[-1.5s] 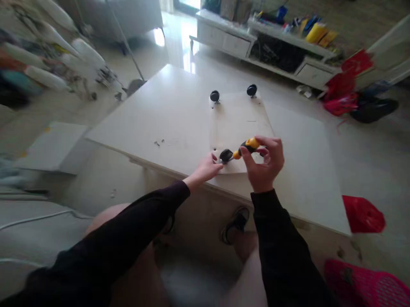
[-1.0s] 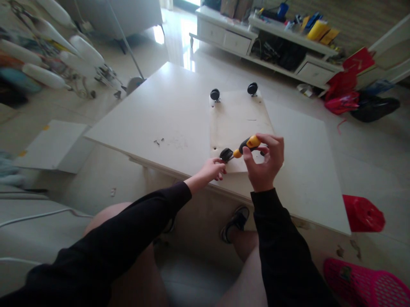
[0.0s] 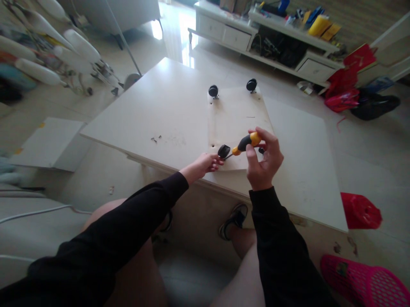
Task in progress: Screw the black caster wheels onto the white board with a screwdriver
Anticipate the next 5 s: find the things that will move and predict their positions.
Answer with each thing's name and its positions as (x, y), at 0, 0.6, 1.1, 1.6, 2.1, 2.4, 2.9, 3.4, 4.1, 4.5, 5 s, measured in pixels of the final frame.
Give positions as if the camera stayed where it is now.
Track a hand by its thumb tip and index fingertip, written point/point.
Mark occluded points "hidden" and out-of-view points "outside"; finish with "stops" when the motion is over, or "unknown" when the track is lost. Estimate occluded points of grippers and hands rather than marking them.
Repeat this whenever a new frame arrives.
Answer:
right hand: (249, 146)/(253, 129) (242, 145)/(250, 132) (245, 147)/(245, 130) (235, 144)/(246, 129) (243, 147)/(248, 128) (243, 146)/(249, 126) (236, 148)/(246, 129) (234, 145)/(247, 130) (235, 147)/(247, 133) (232, 147)/(246, 133) (236, 145)/(248, 130)

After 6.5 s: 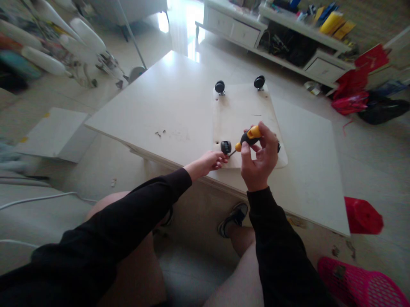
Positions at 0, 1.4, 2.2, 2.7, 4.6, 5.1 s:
yellow and black screwdriver: (247, 139) (268, 140) (264, 142) (267, 139) hidden (283, 176)
white board with casters: (245, 121) (245, 121) (245, 121) (245, 121) (248, 129) (248, 129)
black caster wheel: (225, 147) (144, 115) stops
small dark screw: hidden (226, 158) (174, 134) hidden (177, 135) (177, 135)
left hand: (225, 157)/(227, 158) (223, 164)/(226, 159) (174, 137)/(174, 136) (168, 129)/(168, 127) (217, 164)/(213, 158) (223, 161)/(215, 153)
right hand: (244, 147)/(256, 125) (270, 142)/(292, 123) (266, 143)/(285, 126) (268, 138)/(286, 124) unknown

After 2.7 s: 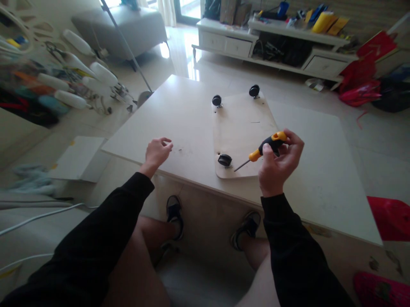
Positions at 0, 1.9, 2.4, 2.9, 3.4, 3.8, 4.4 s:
yellow and black screwdriver: (265, 148) hidden (291, 181) (272, 195) (298, 169) (289, 149) (278, 149)
white board with casters: (243, 132) (250, 137) (249, 138) (259, 148) (249, 144) stops
left hand: (172, 145)/(172, 143) (221, 174)/(216, 169) (226, 172)/(218, 164) (218, 163)/(210, 154) (227, 170)/(227, 164) (230, 170)/(235, 164) (226, 171)/(231, 167)

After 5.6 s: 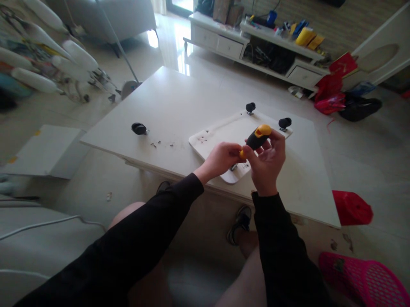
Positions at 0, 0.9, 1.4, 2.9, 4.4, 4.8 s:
yellow and black screwdriver: (252, 142) (252, 140) (255, 139) (260, 142) (243, 144) (244, 142)
left hand: (248, 160)/(243, 160) (244, 162)/(241, 163) (244, 163)/(242, 164) (243, 164)/(240, 167) (238, 164)/(237, 165) (239, 164)/(237, 165)
right hand: (241, 149)/(263, 131) (239, 146)/(258, 134) (236, 147)/(254, 135) (238, 148)/(263, 134) (228, 154)/(246, 135) (231, 152)/(248, 134)

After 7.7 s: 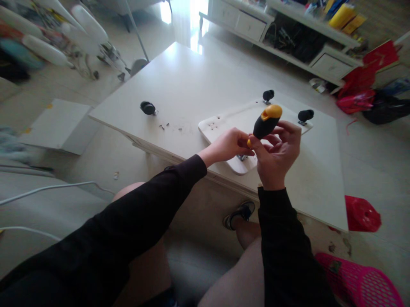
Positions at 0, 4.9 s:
yellow and black screwdriver: (263, 126) (271, 124)
left hand: (256, 154)/(246, 153) (256, 156)/(259, 143)
right hand: (247, 139)/(273, 123) (254, 136)/(283, 119)

